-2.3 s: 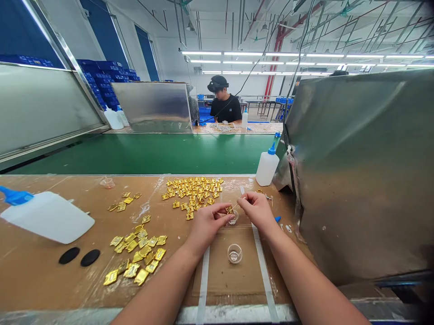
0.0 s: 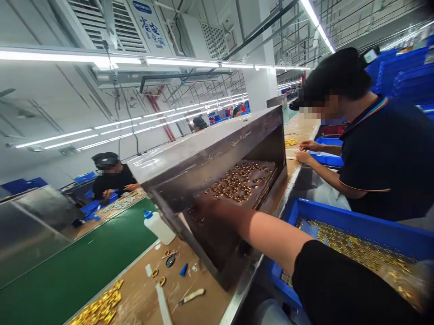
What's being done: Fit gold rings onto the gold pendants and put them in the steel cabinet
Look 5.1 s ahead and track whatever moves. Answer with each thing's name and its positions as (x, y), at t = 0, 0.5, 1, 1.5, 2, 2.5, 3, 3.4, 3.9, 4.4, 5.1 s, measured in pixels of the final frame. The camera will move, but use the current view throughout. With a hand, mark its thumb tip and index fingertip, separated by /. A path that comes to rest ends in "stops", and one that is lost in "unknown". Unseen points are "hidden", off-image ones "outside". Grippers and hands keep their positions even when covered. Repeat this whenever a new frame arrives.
small gold ring: hidden hidden hidden (105, 301) (105, 301) (117, 287) (113, 292) (100, 306) (93, 324) (93, 324) outside

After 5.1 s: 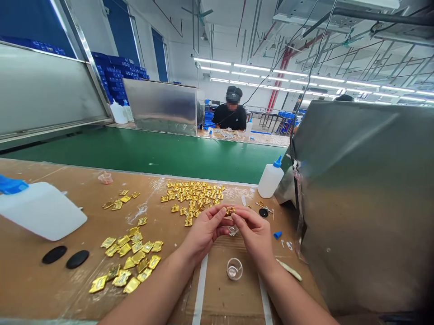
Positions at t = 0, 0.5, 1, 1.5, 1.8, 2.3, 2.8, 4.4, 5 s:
square gold pendant: (229, 212) (230, 219) (225, 222) (222, 224) (218, 224) (224, 224) (246, 229) (236, 222) (250, 220)
small gold ring: (231, 210) (233, 213) (230, 215) (228, 219) (225, 218) (230, 220) (239, 225) (236, 217) (236, 217)
left hand: (229, 209)/(233, 207) (228, 210)/(233, 222) (228, 211)/(233, 224) (227, 211)/(229, 225) (226, 208)/(225, 224) (226, 211)/(223, 236) (235, 228)/(236, 244) (246, 232)/(236, 221) (231, 222)/(223, 209)
right hand: (234, 217)/(230, 213) (237, 217)/(233, 216) (232, 220)/(230, 223) (232, 224)/(226, 224) (231, 230)/(223, 223) (232, 231)/(225, 225) (241, 234)/(239, 231) (237, 226)/(236, 222) (240, 225)/(238, 222)

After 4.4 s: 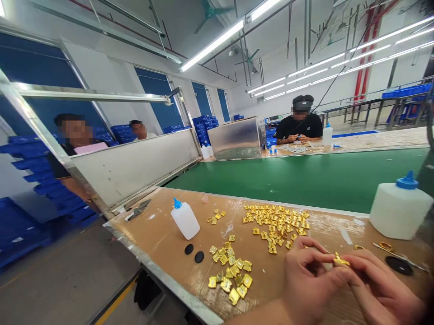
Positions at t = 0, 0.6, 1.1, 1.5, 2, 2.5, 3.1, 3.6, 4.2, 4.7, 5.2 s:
square gold pendant: (341, 264) (361, 265) (364, 259) (392, 279) (354, 285) (273, 253) (278, 248) stops
square gold pendant: hidden hidden hidden hidden hidden hidden (246, 265) (302, 249) hidden hidden (319, 256)
thin wooden glue stick: hidden hidden hidden hidden hidden hidden hidden hidden hidden (336, 263) (347, 257)
left hand: (364, 284)/(339, 264) (331, 262)/(314, 243) (327, 261)/(309, 238) (329, 276)/(331, 247) (303, 273)/(301, 241) (258, 248)/(260, 243) (248, 271)/(246, 264) (317, 255)/(311, 254) (341, 285)/(336, 245) (336, 282)/(338, 247) (334, 262)/(329, 255)
right hand: (341, 270)/(338, 265) (349, 270)/(344, 264) (351, 272)/(358, 256) (360, 267)/(352, 251) (364, 262)/(353, 250) (361, 255)/(350, 245) (355, 248)/(346, 240) (332, 255)/(332, 260) (344, 267)/(347, 271) (345, 269)/(347, 274) (360, 249)/(367, 260)

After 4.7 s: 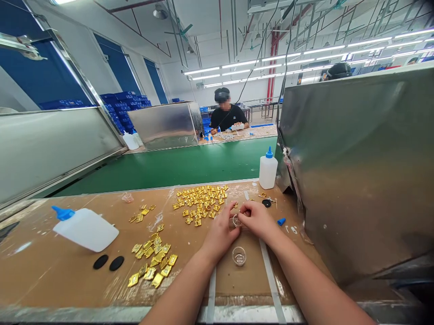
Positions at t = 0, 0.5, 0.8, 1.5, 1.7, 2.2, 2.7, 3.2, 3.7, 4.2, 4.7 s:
thin wooden glue stick: (237, 215) (241, 208) (244, 206) (237, 209) (236, 209) (236, 209) (238, 216) (240, 208) (236, 209) stops
left hand: (237, 227)/(238, 204) (232, 214)/(232, 211) (231, 216)/(230, 211) (236, 221)/(236, 213) (236, 221)/(236, 213) (236, 221)/(236, 213) (231, 218)/(232, 210) (232, 219)/(233, 211) stops
right hand: (241, 216)/(242, 219) (247, 200)/(250, 206) (249, 198)/(251, 204) (240, 203)/(244, 208) (240, 203)/(244, 208) (240, 204)/(244, 209) (243, 211)/(245, 213) (246, 201)/(249, 206) (240, 204)/(244, 208) stops

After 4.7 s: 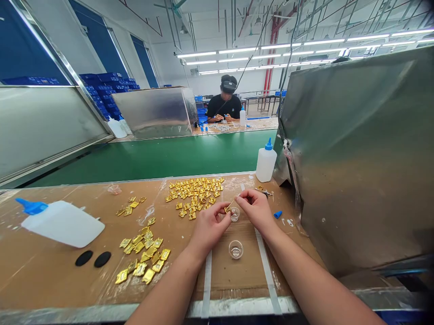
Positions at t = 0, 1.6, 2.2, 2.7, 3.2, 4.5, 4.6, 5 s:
square gold pendant: (227, 209) hidden hidden (216, 198) (219, 202) (226, 200) stops
small gold ring: hidden hidden hidden hidden (316, 299) (240, 188) stops
right hand: (235, 198)/(239, 201) (409, 321)/(382, 314) unknown

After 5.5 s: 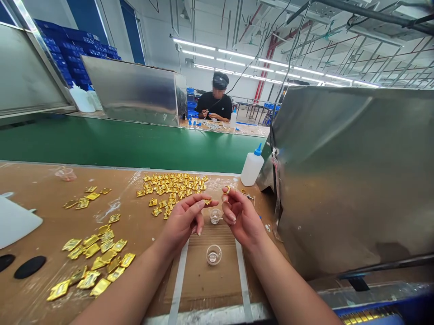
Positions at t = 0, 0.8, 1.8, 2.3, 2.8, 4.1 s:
square gold pendant: (207, 202) (213, 215) (212, 215) stops
small gold ring: (227, 190) (215, 208) stops
left hand: (206, 200)/(210, 200) (214, 216)/(224, 212) (209, 211)/(223, 214) (211, 212)/(217, 210) (212, 211)/(218, 212) (212, 210)/(210, 222)
right hand: (233, 190)/(224, 190) (216, 211)/(214, 214) (211, 220)/(208, 214) (213, 214)/(210, 211) (216, 213)/(211, 211) (216, 212)/(213, 213)

